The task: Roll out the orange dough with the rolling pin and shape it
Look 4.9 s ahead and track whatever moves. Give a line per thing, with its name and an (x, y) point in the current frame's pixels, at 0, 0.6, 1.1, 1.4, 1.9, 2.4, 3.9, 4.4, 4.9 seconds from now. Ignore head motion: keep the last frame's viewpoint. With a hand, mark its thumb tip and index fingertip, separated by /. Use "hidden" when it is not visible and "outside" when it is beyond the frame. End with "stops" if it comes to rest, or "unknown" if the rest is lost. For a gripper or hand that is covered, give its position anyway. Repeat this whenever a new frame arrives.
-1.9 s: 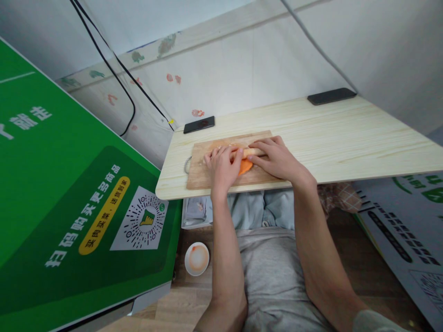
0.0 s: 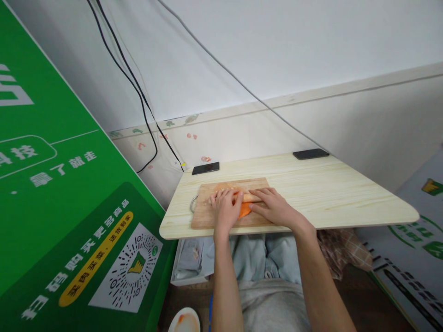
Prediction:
left hand: (240, 193)/(241, 194) (240, 193)/(242, 195) (240, 192)/(242, 195) (240, 193)/(242, 195) (240, 193)/(242, 195) (192, 175)/(194, 175) unknown
right hand: (250, 205)/(246, 191) (249, 204)/(246, 191) (250, 204)/(248, 192) (248, 201)/(247, 190) (249, 204)/(247, 191) (249, 205)/(246, 191) (236, 197)/(237, 191) (235, 200)/(237, 188) (235, 201)/(237, 188)

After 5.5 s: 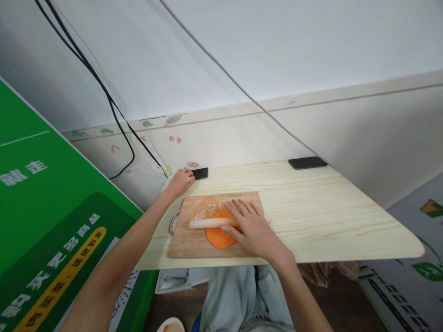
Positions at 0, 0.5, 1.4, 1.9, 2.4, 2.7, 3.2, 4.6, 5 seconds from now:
wooden rolling pin: (229, 221) (229, 222) (230, 221) (229, 222) (229, 222) (229, 222) (227, 222) (228, 224) (230, 231)
right hand: (222, 223)/(224, 204) (222, 223)/(223, 204) (223, 225)/(224, 204) (223, 223)/(225, 203) (223, 223)/(224, 203) (228, 221)/(226, 206) (238, 213)/(240, 198) (245, 212)/(242, 200) (248, 222)/(246, 207)

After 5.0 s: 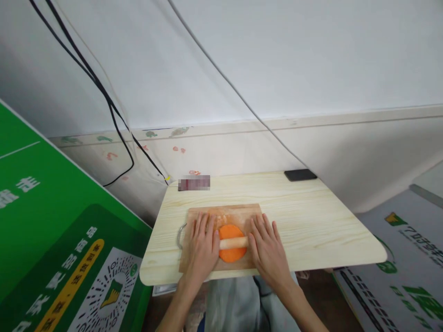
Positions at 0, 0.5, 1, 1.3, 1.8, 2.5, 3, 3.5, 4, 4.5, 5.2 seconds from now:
wooden rolling pin: (234, 243) (230, 234) (232, 243) (234, 249) (232, 239) (230, 230) (230, 233) (232, 243) (232, 243) (233, 235) (232, 230)
left hand: (214, 231)/(215, 216) (212, 220)/(213, 207) (211, 234)/(212, 218) (213, 245)/(213, 225) (213, 226)/(211, 212) (214, 214)/(212, 197) (217, 220)/(213, 203) (217, 238)/(212, 218) (218, 241)/(213, 221) (218, 230)/(215, 215) (208, 223)/(214, 212)
right hand: (251, 235)/(248, 218) (244, 220)/(240, 206) (245, 232)/(240, 214) (247, 239)/(244, 222) (243, 222)/(242, 209) (239, 210)/(240, 195) (242, 219)/(242, 201) (246, 234)/(246, 214) (246, 238)/(247, 220) (244, 228)/(245, 211) (245, 219)/(241, 213)

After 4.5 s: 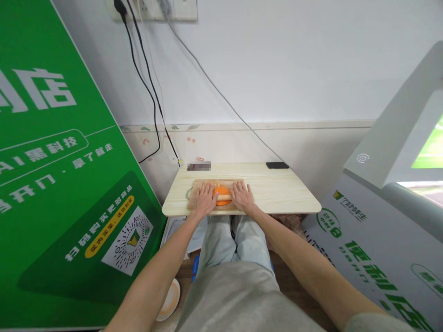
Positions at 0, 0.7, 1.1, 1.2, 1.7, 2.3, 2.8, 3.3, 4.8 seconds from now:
left hand: (215, 193)/(213, 185) (207, 191)/(213, 186) (205, 192)/(209, 182) (204, 193)/(210, 183) (206, 190)/(211, 184) (208, 187)/(211, 184) stops
right hand: (231, 190)/(234, 183) (233, 186)/(231, 186) (232, 187)/(230, 188) (232, 189)/(229, 189) (230, 184)/(228, 183) (229, 185)/(228, 186) (229, 191)/(227, 189) stops

